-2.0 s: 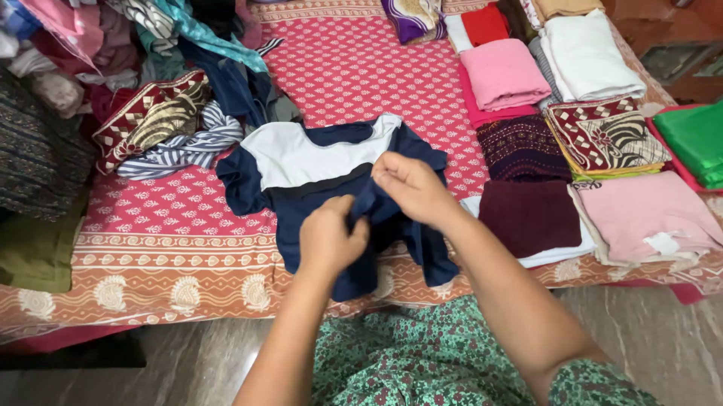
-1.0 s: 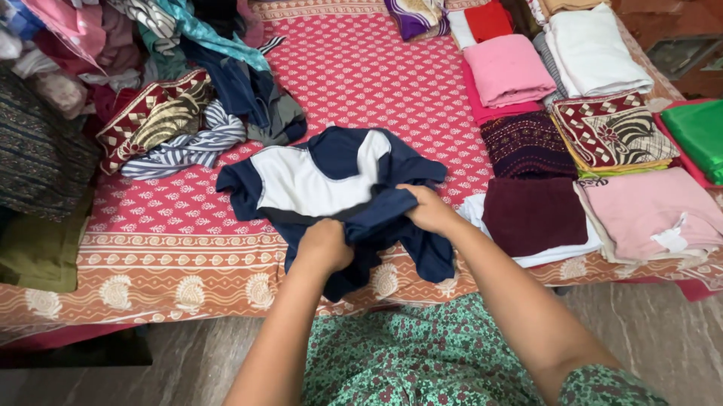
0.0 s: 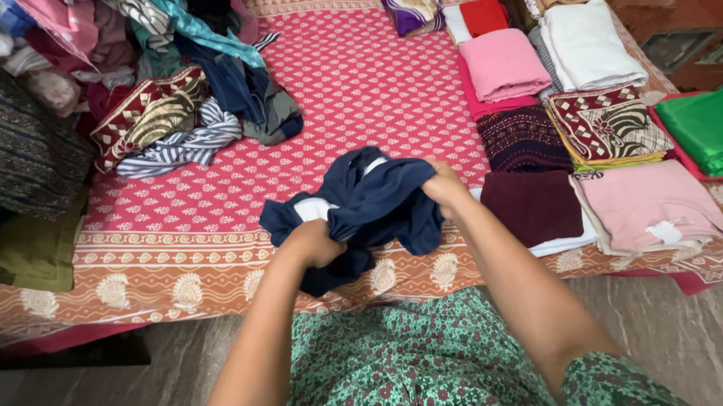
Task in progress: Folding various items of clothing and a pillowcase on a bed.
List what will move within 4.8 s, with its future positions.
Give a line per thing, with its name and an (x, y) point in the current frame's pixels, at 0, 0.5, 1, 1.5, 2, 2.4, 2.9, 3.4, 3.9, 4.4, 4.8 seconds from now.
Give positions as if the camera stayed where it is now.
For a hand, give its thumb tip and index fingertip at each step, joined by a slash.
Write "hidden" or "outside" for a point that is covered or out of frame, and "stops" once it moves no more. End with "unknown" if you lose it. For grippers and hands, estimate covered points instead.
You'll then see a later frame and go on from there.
navy and white T-shirt: (356, 211) (384, 239) (368, 274) (356, 219) (363, 215) (336, 220) (359, 223) (342, 196) (327, 219) (322, 234) (316, 239)
left hand: (343, 251)/(328, 239) (284, 174)/(317, 167) (289, 223)/(314, 213) (277, 188)/(283, 179) (351, 187)/(355, 183) (367, 196)/(380, 184) (326, 228)/(345, 216) (221, 124)/(203, 96) (387, 237)/(358, 214) (240, 196)/(244, 194) (367, 221)/(358, 212)
right hand: (407, 170)/(403, 166) (408, 101)/(410, 89) (354, 242)/(341, 248) (454, 116)/(425, 110) (437, 147)/(404, 150) (410, 186)/(364, 188) (458, 162)/(429, 163) (459, 170)/(450, 164) (426, 172)/(379, 169) (372, 236)/(375, 228) (408, 214)/(404, 205)

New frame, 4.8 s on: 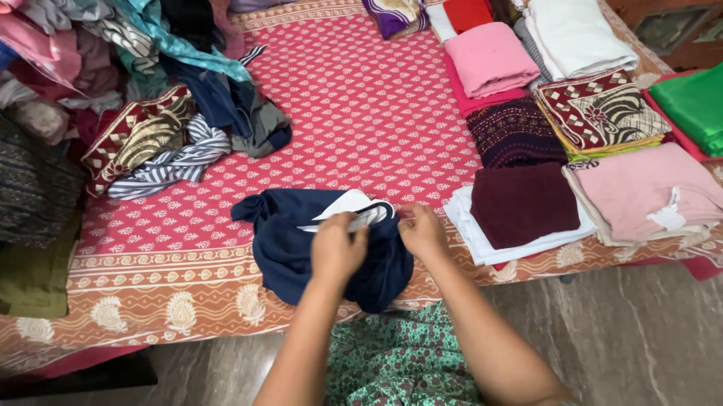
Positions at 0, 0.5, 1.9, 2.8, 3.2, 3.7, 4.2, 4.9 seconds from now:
navy and white T-shirt: (316, 248) (340, 244) (340, 231) (318, 227) (330, 156) (335, 200) (365, 153) (306, 132)
left hand: (364, 227)/(354, 219) (346, 193)/(338, 209) (328, 237)/(299, 184) (219, 223)/(204, 173) (247, 97)/(212, 59) (272, 233)/(250, 227) (239, 224)/(240, 226) outside
right hand: (406, 217)/(402, 208) (414, 208)/(416, 210) (330, 244)/(319, 234) (482, 109)/(490, 103) (441, 48)/outside (415, 261)/(398, 229) (520, 28)/(517, 14) outside

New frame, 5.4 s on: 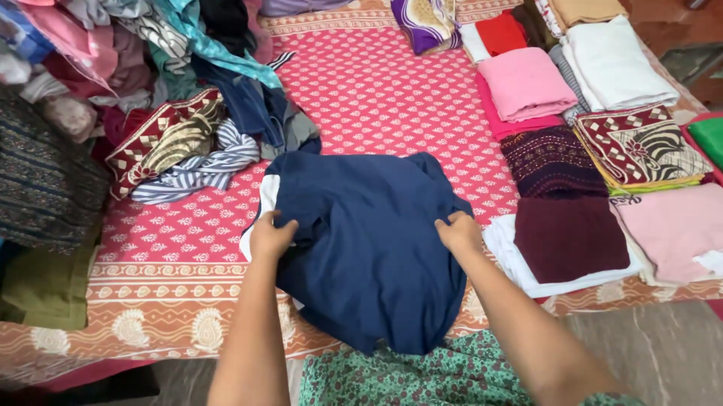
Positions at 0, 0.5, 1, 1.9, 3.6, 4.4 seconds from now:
navy and white T-shirt: (367, 248) (368, 250) (346, 250) (355, 250) (254, 37) (310, 225)
left hand: (294, 223)/(275, 214) (277, 216)/(268, 219) (171, 258)/(163, 259) (203, 275)/(198, 279) (26, 186)/(64, 174) (155, 269)/(145, 282)
right hand: (437, 222)/(453, 217) (463, 201)/(443, 200) (476, 215)/(461, 207) (466, 220)/(458, 215) unknown

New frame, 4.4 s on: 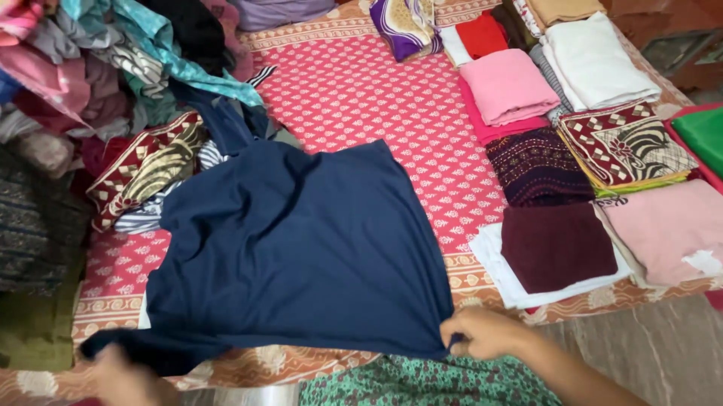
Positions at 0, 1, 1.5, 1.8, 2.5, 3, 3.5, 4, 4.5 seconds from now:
navy and white T-shirt: (299, 254) (302, 247) (306, 246) (305, 253) (295, 235) stops
bunch of maroon patterned, striped and denim clothes: (169, 164) (169, 164) (169, 164) (169, 164) (169, 164) (160, 160) (191, 132) (203, 119) (217, 105)
left hand: (145, 311)/(137, 324) (290, 236)/(255, 222) (290, 235)/(255, 220) (290, 234)/(255, 220) (293, 232)/(258, 220) stops
right hand: (456, 358)/(450, 350) (383, 168)/(390, 161) (434, 144)/(428, 144) (426, 168)/(429, 168) (315, 141)/(327, 127) (207, 186)/(180, 124) (227, 105)/(225, 91) unknown

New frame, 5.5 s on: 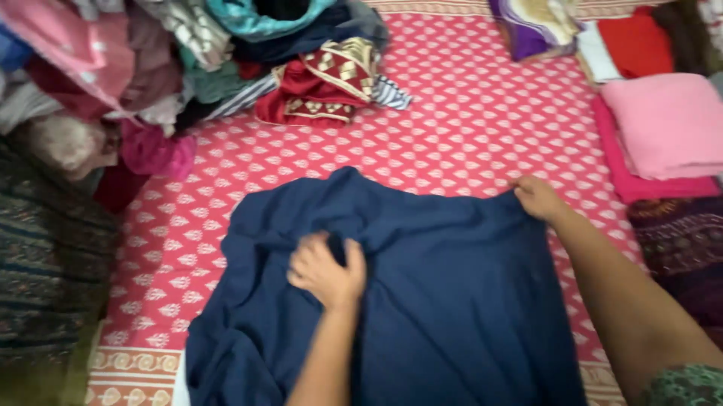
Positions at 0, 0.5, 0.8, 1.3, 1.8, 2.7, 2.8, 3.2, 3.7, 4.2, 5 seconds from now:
navy and white T-shirt: (384, 299) (393, 297) (401, 287) (369, 288) (359, 266) (367, 270) (375, 267) (410, 289) (410, 292) (411, 295) (386, 242)
left hand: (347, 240)/(319, 232) (281, 203)/(269, 200) (240, 158)/(236, 146) (260, 255)/(236, 238) (205, 321)/(180, 326) (180, 339)/(185, 333) (165, 339)/(175, 328) (7, 284)/(82, 230) unknown
right hand: (511, 191)/(507, 184) (540, 208)/(540, 199) (563, 180)/(570, 168) (519, 240)/(533, 223) (539, 336)/(538, 315) (539, 393)/(529, 370) (565, 382)/(560, 357) outside unknown

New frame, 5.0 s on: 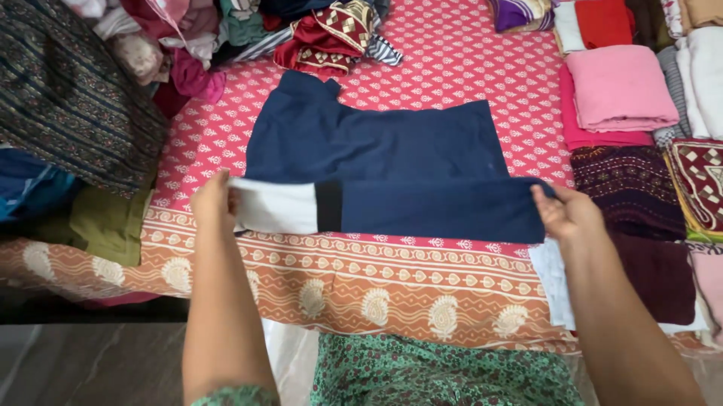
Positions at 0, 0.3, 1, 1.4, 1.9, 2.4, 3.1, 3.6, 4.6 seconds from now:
left hand: (226, 176)/(229, 188) (252, 182)/(231, 181) (247, 231)/(251, 229) (279, 206)/(259, 214) (264, 151)/(253, 144) (243, 212)/(236, 212) (226, 218)/(221, 221) (234, 220)/(222, 212) (330, 220)/(311, 194)
right hand: (553, 188)/(544, 186) (463, 218)/(477, 200) (453, 228)/(467, 209) (455, 227)/(468, 210) (453, 230)/(466, 213) (455, 228)/(468, 213) (523, 227)/(533, 216) (526, 226)/(538, 214) (362, 250)/(368, 217)

